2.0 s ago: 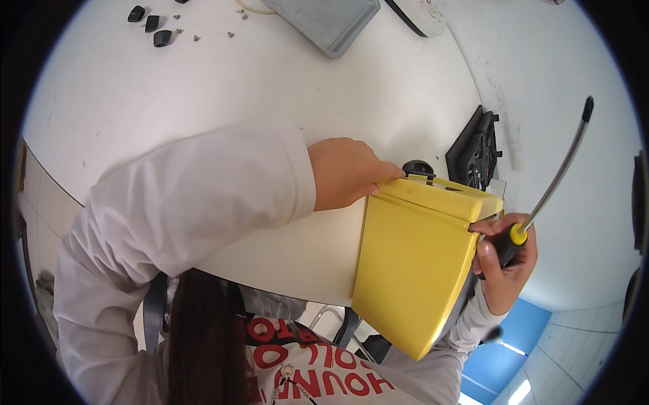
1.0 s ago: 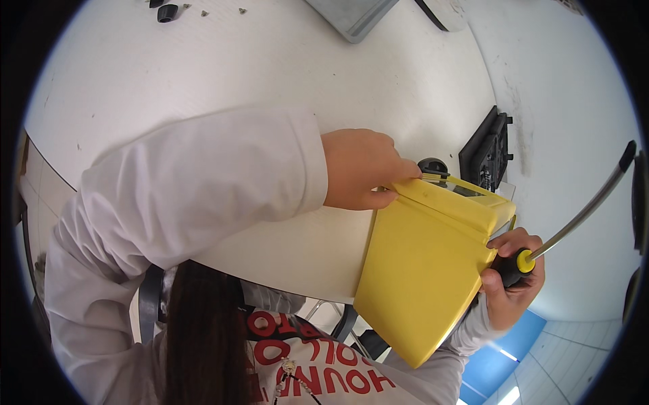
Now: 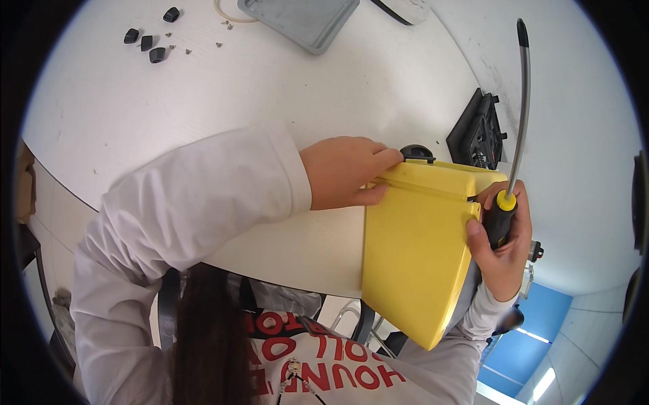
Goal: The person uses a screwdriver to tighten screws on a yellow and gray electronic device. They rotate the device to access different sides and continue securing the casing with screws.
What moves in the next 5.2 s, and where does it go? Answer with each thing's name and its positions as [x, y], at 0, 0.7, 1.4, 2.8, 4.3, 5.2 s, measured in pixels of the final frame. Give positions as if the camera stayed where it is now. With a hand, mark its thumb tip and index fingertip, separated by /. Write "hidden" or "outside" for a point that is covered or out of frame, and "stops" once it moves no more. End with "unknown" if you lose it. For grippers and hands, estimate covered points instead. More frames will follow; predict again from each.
yellow and gray mini oven: [430, 245] [427, 248] [434, 252] [416, 236] [442, 247] [441, 249]
screwdriver with black and yellow handle: [515, 170] [513, 172] [566, 189] [495, 266] [498, 192] [496, 190]
left hand: [377, 188]/[393, 164] [372, 193]/[395, 164] [370, 211]/[383, 187] [455, 165]/[450, 149] [483, 188]/[484, 171] [483, 192]/[487, 182]
right hand: [466, 224]/[489, 195] [467, 226]/[488, 199] [542, 208]/[541, 195] [492, 274]/[489, 260] [483, 237]/[484, 207] [481, 233]/[483, 204]

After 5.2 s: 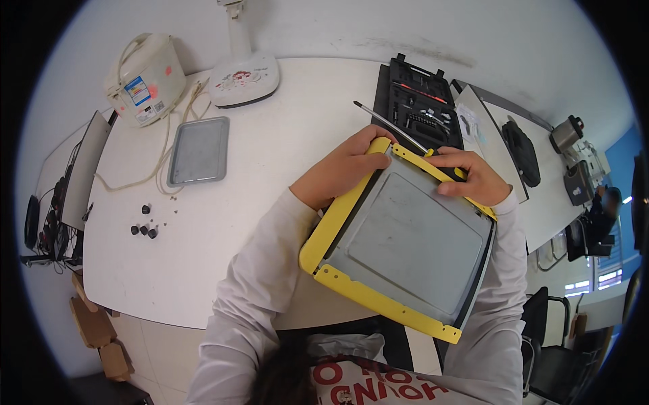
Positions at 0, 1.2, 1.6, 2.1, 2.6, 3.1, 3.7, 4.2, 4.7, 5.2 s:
yellow and gray mini oven: [403, 237] [400, 239] [399, 241] [398, 241] [399, 242] [403, 244] [397, 250] stops
screwdriver with black and yellow handle: [414, 142] [344, 140] [344, 139] [345, 137] [336, 136] [364, 142] [361, 138] [358, 142] stops
left hand: [388, 162]/[396, 146] [392, 162]/[399, 151] [390, 166]/[404, 152] [388, 171]/[405, 151] [380, 146]/[387, 137] [330, 271]/[364, 194] [361, 299]/[339, 200] [354, 297]/[348, 223] [345, 294]/[346, 252] [341, 292]/[342, 248]
right hand: [435, 190]/[421, 162] [407, 155]/[417, 170] [407, 153]/[423, 175] [406, 155]/[414, 165] [411, 150]/[411, 162] [414, 147]/[414, 153] [410, 142]/[420, 151] [405, 142]/[416, 149] [402, 141]/[414, 154] [399, 145]/[413, 163]

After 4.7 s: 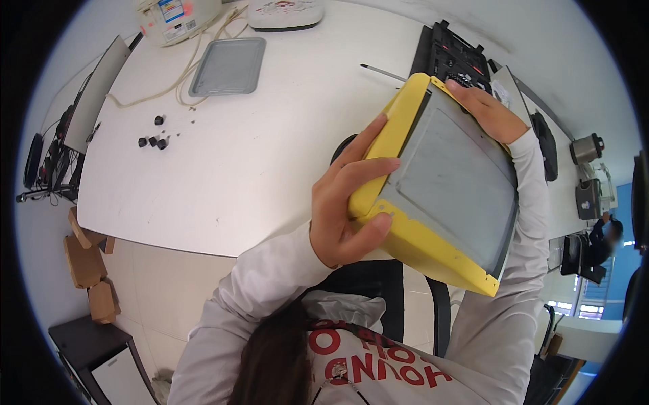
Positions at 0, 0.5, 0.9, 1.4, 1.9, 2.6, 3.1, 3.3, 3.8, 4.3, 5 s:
screwdriver with black and yellow handle: [401, 78] [398, 78] [398, 79] [397, 78] [398, 82] [363, 74] [368, 75] [374, 76] [371, 77] [500, 115] [521, 143]
left hand: [382, 214]/[394, 164] [380, 211]/[390, 158] [376, 209]/[390, 164] [377, 214]/[386, 186] [382, 157]/[390, 111] [425, 102]/[436, 82] [428, 104]/[442, 81] [434, 99]/[441, 88] [436, 89]/[440, 89] [430, 92]/[439, 91] [428, 89]/[435, 89]
right hand: [450, 82]/[453, 104] [447, 85]/[451, 112] [447, 84]/[447, 108] [446, 87]/[445, 112] [449, 95]/[445, 111] [446, 95]/[443, 112] [444, 98]/[441, 110] [444, 97]/[436, 107] [445, 95]/[435, 111] [504, 158]/[497, 139] [504, 191]/[509, 170]

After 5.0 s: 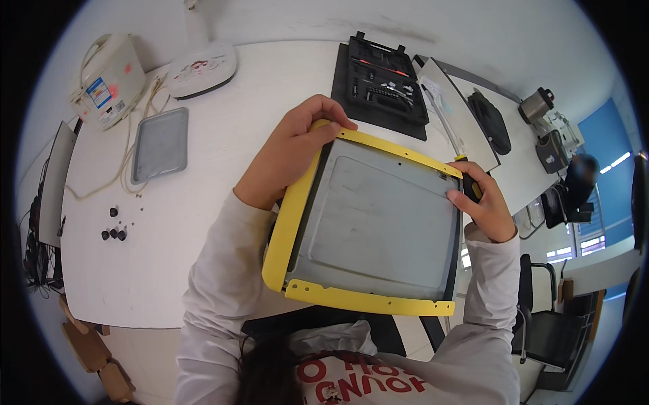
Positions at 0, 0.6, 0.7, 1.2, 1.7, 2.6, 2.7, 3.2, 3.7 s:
yellow and gray mini oven: [365, 221] [367, 224] [367, 226] [367, 225] [372, 223] [418, 217] [421, 215] [429, 208] [422, 213]
screwdriver with black and yellow handle: [453, 142] [468, 148] [468, 147] [470, 150] [464, 152] [459, 159] [459, 159] [460, 159] [468, 162]
left hand: [335, 127]/[343, 123] [330, 126]/[335, 121] [328, 125]/[333, 121] [325, 122]/[328, 121] [403, 137]/[402, 134] [426, 183]/[443, 172] [426, 184]/[443, 173] [430, 185]/[442, 173] [424, 185]/[437, 173]
right hand: [446, 197]/[448, 172] [446, 186]/[451, 174] [445, 187]/[449, 175] [445, 188]/[450, 172] [439, 186]/[446, 171] [435, 202]/[451, 189] [435, 203]/[451, 190] [438, 204]/[455, 192] [437, 209]/[460, 190]

